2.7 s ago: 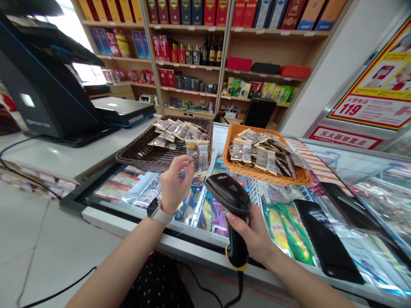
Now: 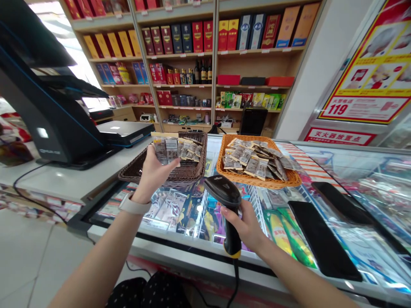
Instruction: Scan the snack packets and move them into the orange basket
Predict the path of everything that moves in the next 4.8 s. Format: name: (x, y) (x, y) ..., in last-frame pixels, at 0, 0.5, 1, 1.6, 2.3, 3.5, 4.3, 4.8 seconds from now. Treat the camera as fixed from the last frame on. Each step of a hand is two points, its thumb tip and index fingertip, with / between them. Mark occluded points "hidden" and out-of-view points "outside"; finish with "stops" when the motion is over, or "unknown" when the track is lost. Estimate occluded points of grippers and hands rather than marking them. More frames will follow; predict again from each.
black and yellow barcode scanner: (227, 204) (223, 209) (223, 211) (238, 197) (244, 193) (239, 199) (240, 198) (236, 201)
clear snack packet with yellow edges: (165, 148) (187, 166) (186, 167) (207, 150) (236, 147) hidden hidden hidden
clear snack packet with yellow edges: hidden hidden hidden hidden hidden (197, 137) (210, 135) (206, 160)
left hand: (179, 158)/(166, 149) (188, 166)/(187, 163) (186, 168)/(186, 166) (216, 156)/(210, 141) (238, 154)/(243, 146) (193, 137)/(184, 127) (212, 149)/(212, 136) (210, 152)/(209, 149)
right hand: (219, 208)/(222, 215) (216, 216)/(222, 222) (216, 219)/(224, 226) (233, 198)/(227, 201) (239, 194)/(233, 197) (234, 199)/(233, 210) (234, 200)/(231, 199) (231, 203)/(227, 208)

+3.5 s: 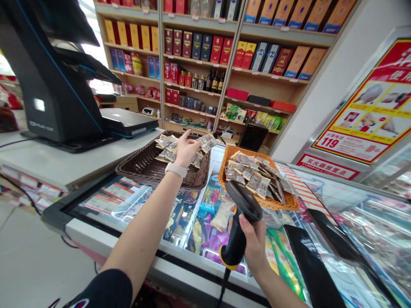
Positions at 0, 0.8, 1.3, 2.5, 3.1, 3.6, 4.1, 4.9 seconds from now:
black and yellow barcode scanner: (241, 215) (243, 215) (239, 217) (233, 219) (247, 216) (243, 218) (236, 219) (237, 225)
clear snack packet with yellow edges: (205, 143) (220, 144) (213, 168) (215, 168) (239, 167) hidden hidden hidden
left hand: (202, 142)/(194, 131) (220, 159)/(223, 145) (219, 161)/(217, 157) (217, 170)/(209, 149) (240, 175)/(242, 163) (230, 164)/(226, 152) unknown
right hand: (237, 215)/(233, 226) (238, 215)/(233, 213) (234, 218)/(227, 222) (225, 224)/(225, 229) (240, 220)/(233, 218) (236, 220)/(229, 219) (228, 223)/(225, 230) (227, 234)/(229, 245)

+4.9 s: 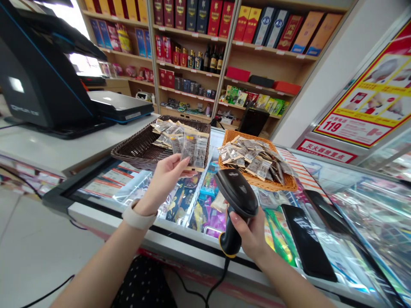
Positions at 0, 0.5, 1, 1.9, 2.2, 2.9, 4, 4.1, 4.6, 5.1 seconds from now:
black and yellow barcode scanner: (236, 204) (221, 210) (219, 211) (234, 193) (235, 193) (232, 196) (230, 198) stops
clear snack packet with yellow edges: (194, 150) (193, 167) (193, 166) (230, 130) (251, 145) hidden hidden hidden hidden hidden
clear snack packet with yellow edges: hidden hidden hidden hidden hidden (177, 138) (190, 141) (191, 140) (191, 123) (202, 145)
left hand: (196, 159)/(190, 165) (196, 177)/(194, 175) (195, 178)/(194, 177) (228, 135)/(228, 135) (252, 139)/(253, 142) (180, 142)/(168, 140) (190, 139)/(181, 140) (188, 133)/(180, 136) (189, 134)/(179, 129) (201, 159)/(191, 151)
right hand: (227, 213)/(229, 222) (213, 218)/(224, 225) (211, 219)/(220, 224) (228, 192)/(224, 198) (228, 192)/(226, 199) (226, 195)/(222, 200) (223, 199)/(220, 204) (223, 199)/(220, 204) (224, 200)/(221, 204) (223, 203)/(224, 209)

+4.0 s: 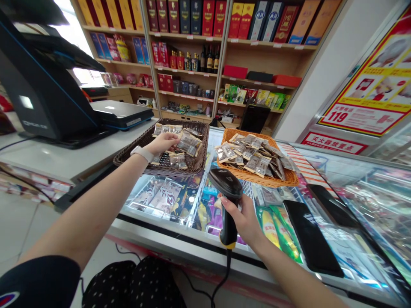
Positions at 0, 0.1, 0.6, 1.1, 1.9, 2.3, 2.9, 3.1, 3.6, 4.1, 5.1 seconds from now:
black and yellow barcode scanner: (228, 197) (228, 197) (228, 197) (229, 198) (229, 199) (229, 199) (230, 191) stops
clear snack packet with yellow edges: (188, 143) (189, 142) (186, 125) (198, 146) (197, 147) (197, 147) (240, 121) (261, 134) hidden hidden hidden
left hand: (188, 140)/(180, 142) (185, 135)/(178, 139) (184, 137)/(176, 132) (198, 159)/(188, 152) (197, 161)/(187, 154) (197, 162)/(187, 154) (238, 126)/(237, 125) (256, 133)/(259, 132) (228, 143)/(227, 142) (238, 155)/(236, 144) (194, 146)/(187, 146)
right hand: (221, 198)/(219, 203) (220, 198)/(219, 202) (221, 199)/(220, 203) (221, 202)/(222, 208) (220, 205)/(223, 213) (220, 205)/(222, 214) (224, 190)/(223, 199) (226, 187)/(224, 195) (226, 186)/(225, 195) (227, 186)/(224, 195) (227, 188)/(227, 199)

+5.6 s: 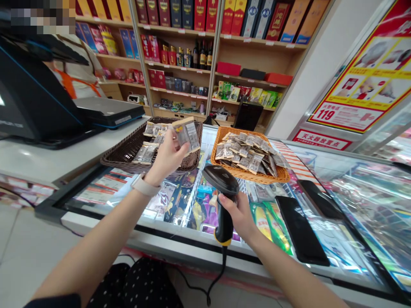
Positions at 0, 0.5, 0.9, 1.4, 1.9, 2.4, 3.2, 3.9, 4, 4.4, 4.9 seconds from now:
black and yellow barcode scanner: (223, 192) (219, 205) (216, 206) (217, 203) (221, 195) (219, 198) (220, 198) (218, 201) (218, 201) (217, 200) (219, 195)
clear snack packet with yellow edges: (186, 136) (174, 158) (173, 158) (182, 147) hidden hidden hidden hidden hidden hidden hidden
clear snack packet with yellow edges: hidden hidden hidden hidden hidden (171, 160) (177, 150) (189, 163) (190, 163) (191, 149) hidden
left hand: (189, 142)/(185, 133) (181, 159)/(176, 146) (181, 160)/(176, 147) (194, 149)/(188, 135) (247, 122)/(250, 126) (176, 150)/(173, 148) (177, 141)/(176, 139) (189, 148)/(188, 149) (188, 148)/(188, 149) (184, 136)/(184, 139) (234, 125)/(238, 123)
right hand: (217, 195)/(217, 203) (211, 215)/(220, 226) (208, 216)/(219, 225) (208, 210)/(215, 217) (214, 195)/(216, 203) (212, 201)/(214, 208) (213, 202)/(214, 208) (211, 205)/(212, 211) (211, 205)/(213, 211) (210, 203)/(213, 209) (212, 196)/(216, 203)

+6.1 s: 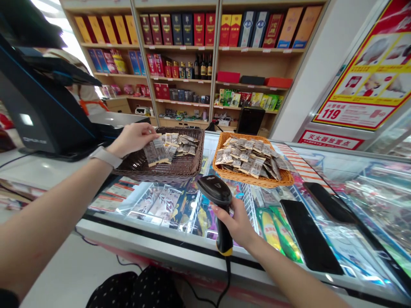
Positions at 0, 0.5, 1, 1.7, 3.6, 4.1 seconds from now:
clear snack packet with yellow edges: (156, 151) (192, 172) (189, 172) (235, 125) hidden hidden
left hand: (164, 138)/(157, 139) (198, 154)/(193, 156) (195, 154)/(189, 156) (223, 128)/(224, 125) unknown
right hand: (211, 206)/(214, 212) (212, 213)/(220, 220) (211, 212)/(220, 220) (214, 197)/(218, 206) (214, 201)/(215, 208) (215, 202)/(217, 210)

